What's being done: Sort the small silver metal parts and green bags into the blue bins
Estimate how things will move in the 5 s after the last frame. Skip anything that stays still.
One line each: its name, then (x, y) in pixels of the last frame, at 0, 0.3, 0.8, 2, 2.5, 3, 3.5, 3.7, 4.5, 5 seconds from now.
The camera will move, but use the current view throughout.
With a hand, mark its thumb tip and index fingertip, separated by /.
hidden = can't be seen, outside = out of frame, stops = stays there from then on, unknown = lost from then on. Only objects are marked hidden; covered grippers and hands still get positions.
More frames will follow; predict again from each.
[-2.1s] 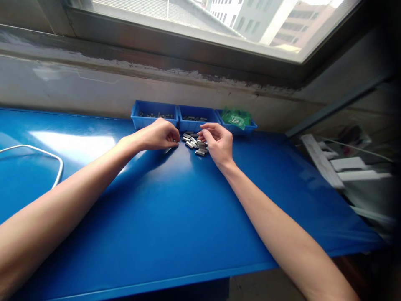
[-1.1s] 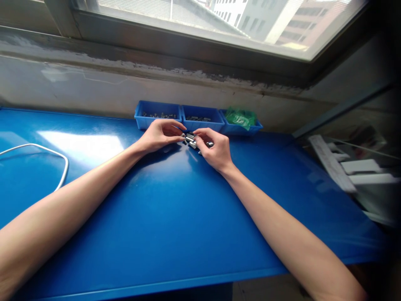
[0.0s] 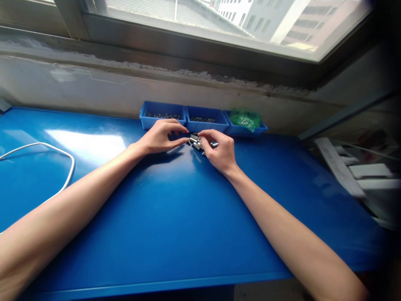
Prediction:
small silver metal part: hidden hidden hidden hidden (189, 139) (188, 137) (190, 137) (191, 135) (200, 126) hidden
left hand: (191, 140)/(190, 134) (187, 144)/(188, 144) (190, 145)/(190, 145) (191, 130)/(195, 119) (192, 143)/(195, 142) (190, 139)/(191, 138) (191, 139)/(193, 136) (189, 137)/(193, 134) (195, 138)/(194, 127) (190, 141)/(192, 139)
right hand: (201, 137)/(197, 137) (201, 138)/(197, 137) (202, 137)/(197, 136) (207, 135)/(203, 134) (209, 133)/(206, 132) (208, 134)/(205, 133) (207, 134)/(204, 133) (207, 134)/(204, 134) (202, 127)/(202, 124) (210, 125)/(207, 121)

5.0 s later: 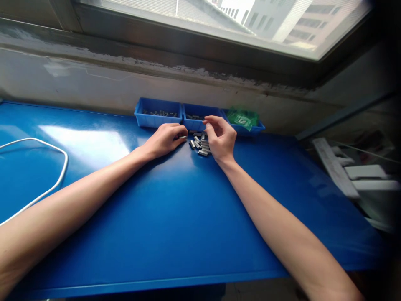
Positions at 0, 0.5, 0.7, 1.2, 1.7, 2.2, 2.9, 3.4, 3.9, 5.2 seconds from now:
small silver metal part: (183, 138) (181, 128) (181, 128) (184, 134) (212, 116) hidden hidden hidden hidden hidden
small silver metal part: hidden hidden hidden hidden (196, 144) (191, 144) (187, 129) (189, 130) (211, 115) hidden
left hand: (186, 139)/(188, 138) (184, 124)/(186, 113) (185, 123)/(184, 110) (190, 129)/(187, 118) (192, 143)/(198, 140) (192, 146)/(191, 142) (187, 126)/(185, 129) (190, 127)/(185, 129) (192, 127)/(188, 133) (189, 141)/(189, 140)
right hand: (206, 123)/(203, 119) (199, 128)/(196, 125) (192, 132)/(190, 125) (184, 137)/(184, 133) (214, 116)/(210, 116) (212, 120)/(206, 119) (201, 127)/(196, 126) (188, 134)/(188, 129) (211, 117)/(211, 117) (199, 123)/(197, 127)

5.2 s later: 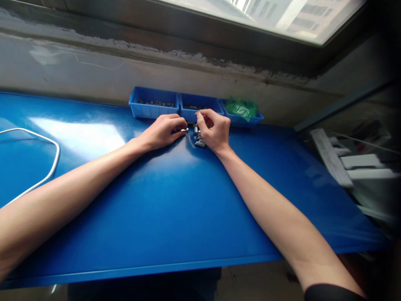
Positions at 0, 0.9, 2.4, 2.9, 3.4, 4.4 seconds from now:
small silver metal part: (184, 130) (184, 120) hidden hidden hidden hidden
small silver metal part: hidden hidden (191, 135) (191, 136) (190, 134) (184, 122)
left hand: (186, 132)/(186, 131) (186, 123)/(185, 120) (189, 137)/(191, 134) (188, 137)/(189, 135) (188, 132)/(188, 130) (189, 119)/(180, 116)
right hand: (197, 112)/(195, 117) (189, 126)/(187, 121) (212, 106)/(206, 108) (209, 107)/(204, 109) (201, 112)/(197, 116) (184, 128)/(184, 124)

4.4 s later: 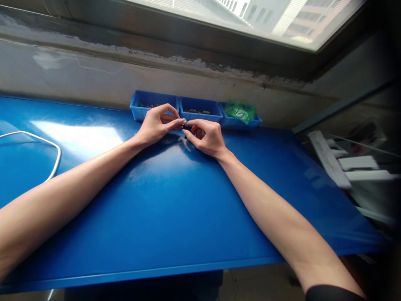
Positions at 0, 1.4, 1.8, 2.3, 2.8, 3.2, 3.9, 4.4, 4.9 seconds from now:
small silver metal part: hidden (183, 133) (183, 129) (184, 126) (187, 121) hidden hidden hidden hidden
small silver metal part: hidden (200, 148) (200, 148) (200, 148) (200, 148) (200, 148) (197, 148) (188, 131) (186, 123)
left hand: (189, 122)/(180, 119) (188, 136)/(191, 134) (184, 125)/(189, 122) (187, 126)/(184, 116) (188, 121)/(185, 117) (192, 145)/(202, 139) (197, 149)/(206, 146) (189, 133)/(192, 128) (191, 124)/(188, 121)
right hand: (184, 131)/(184, 127) (207, 110)/(204, 114) (201, 113)/(197, 117) (187, 125)/(188, 123) (188, 123)/(189, 121) (207, 110)/(207, 108) (208, 110)/(204, 111) (202, 113)/(200, 114) (197, 117)/(195, 118)

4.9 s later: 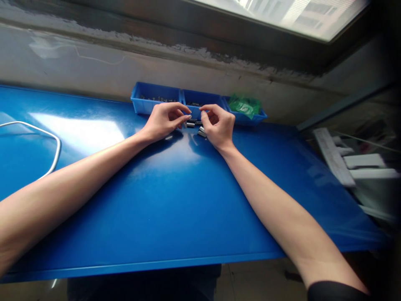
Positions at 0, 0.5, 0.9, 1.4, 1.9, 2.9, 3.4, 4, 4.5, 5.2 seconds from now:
small silver metal part: (189, 116) (191, 114) (199, 106) hidden hidden hidden hidden hidden hidden hidden
small silver metal part: hidden hidden hidden hidden (189, 128) (186, 116) (192, 110) hidden hidden hidden
left hand: (194, 118)/(191, 114) (196, 116)/(190, 110) (192, 110)/(189, 111) (195, 136)/(203, 133) (191, 128)/(194, 128) (191, 108)/(188, 110) (190, 106)/(188, 111) (190, 114)/(189, 120) (187, 121)/(195, 118) (191, 130)/(191, 129)
right hand: (201, 111)/(198, 112) (189, 119)/(190, 116) (199, 108)/(199, 107) (210, 102)/(207, 105) (203, 107)/(199, 110) (189, 121)/(187, 117) (196, 112)/(194, 113) (223, 104)/(217, 114) (194, 127)/(199, 123) (197, 125)/(195, 121)

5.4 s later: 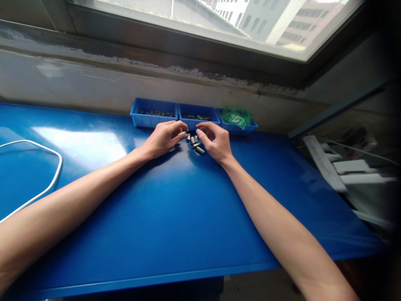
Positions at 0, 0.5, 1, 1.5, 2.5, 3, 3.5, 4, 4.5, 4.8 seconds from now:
small silver metal part: (185, 133) (188, 131) (200, 115) stops
small silver metal part: hidden hidden (188, 137) (188, 137) (189, 138) (189, 139) (186, 139) (183, 132) (182, 130) (185, 130)
left hand: (188, 137)/(187, 133) (191, 132)/(186, 124) (182, 131)/(184, 129) (182, 136)/(185, 132) (187, 129)/(186, 114) (190, 141)/(197, 138) (186, 141)/(190, 140) (183, 135)/(187, 130) (184, 126)/(183, 123) (189, 128)/(185, 124)
right hand: (197, 131)/(196, 128) (189, 133)/(187, 130) (201, 119)/(201, 117) (200, 122)/(197, 122) (185, 138)/(183, 133) (205, 117)/(204, 119) (203, 117)/(200, 120) (200, 119)/(198, 123) (191, 131)/(190, 128) (186, 134)/(185, 132)

